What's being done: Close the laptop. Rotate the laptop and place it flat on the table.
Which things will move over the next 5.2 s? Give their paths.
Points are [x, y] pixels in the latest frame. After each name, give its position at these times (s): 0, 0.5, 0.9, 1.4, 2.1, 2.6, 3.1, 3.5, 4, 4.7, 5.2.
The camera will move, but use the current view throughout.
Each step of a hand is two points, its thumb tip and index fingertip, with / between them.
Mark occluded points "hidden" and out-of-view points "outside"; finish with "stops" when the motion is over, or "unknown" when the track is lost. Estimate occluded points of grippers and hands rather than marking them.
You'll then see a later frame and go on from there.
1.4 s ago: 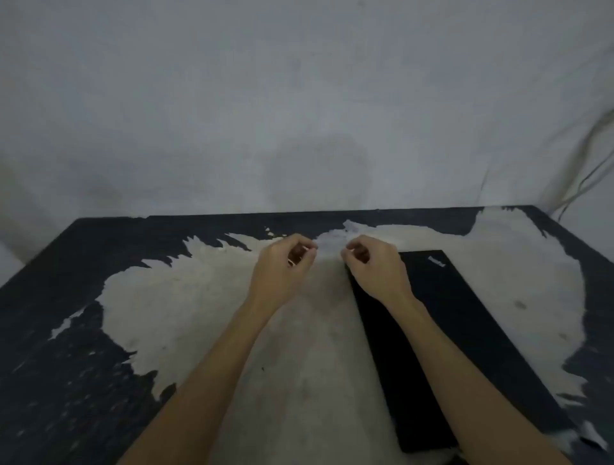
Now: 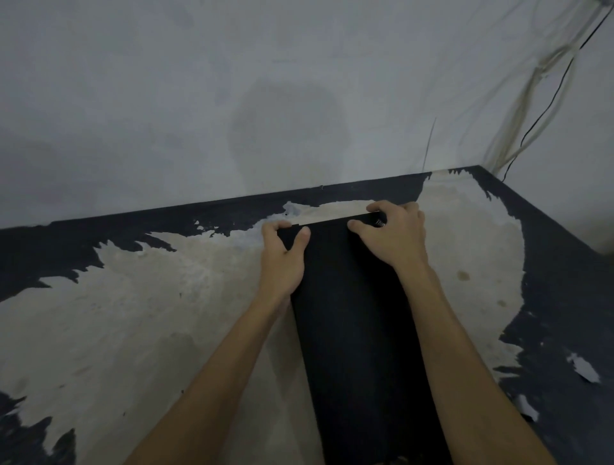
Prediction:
black ThinkPad laptop: [365, 321] [339, 326] [328, 326] [303, 304] [279, 263] [279, 265] [228, 253] [191, 269] [199, 264] [215, 270] [218, 274]
left hand: [303, 226]/[290, 221] [300, 210]/[294, 208] [301, 201]/[305, 204] [260, 219]/[276, 205] [186, 171]/[225, 195] [203, 251]/[224, 230] [120, 182]/[134, 182] [89, 190]/[107, 190] [117, 232]/[105, 202] [143, 245]/[141, 237] [150, 254]/[145, 253]
right hand: [350, 219]/[368, 206] [303, 223]/[336, 240] [308, 202]/[347, 241] [370, 163]/[390, 217] [393, 169]/[385, 230] [396, 172]/[383, 230] [333, 175]/[331, 184] [293, 190]/[296, 172] [285, 196]/[285, 185] [277, 216]/[279, 219] [277, 226]/[291, 238]

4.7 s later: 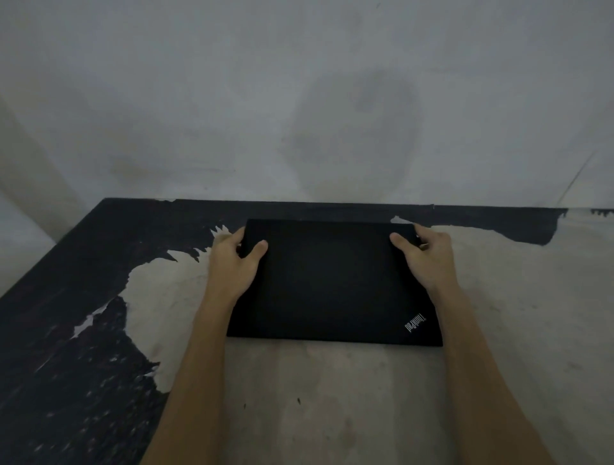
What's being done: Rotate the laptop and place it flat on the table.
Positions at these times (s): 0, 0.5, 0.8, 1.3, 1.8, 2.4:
black ThinkPad laptop: [332, 278] [332, 281] [333, 281] [331, 281] [351, 264] [346, 252]
left hand: [263, 239]/[258, 229] [265, 248]/[256, 245] [266, 263]/[250, 238] [268, 276]/[267, 241] [292, 259]/[291, 227] [286, 250]/[290, 222]
right hand: [394, 233]/[393, 235] [389, 242]/[406, 259] [394, 257]/[403, 248] [395, 274]/[409, 235] [414, 254]/[425, 221] [401, 243]/[412, 216]

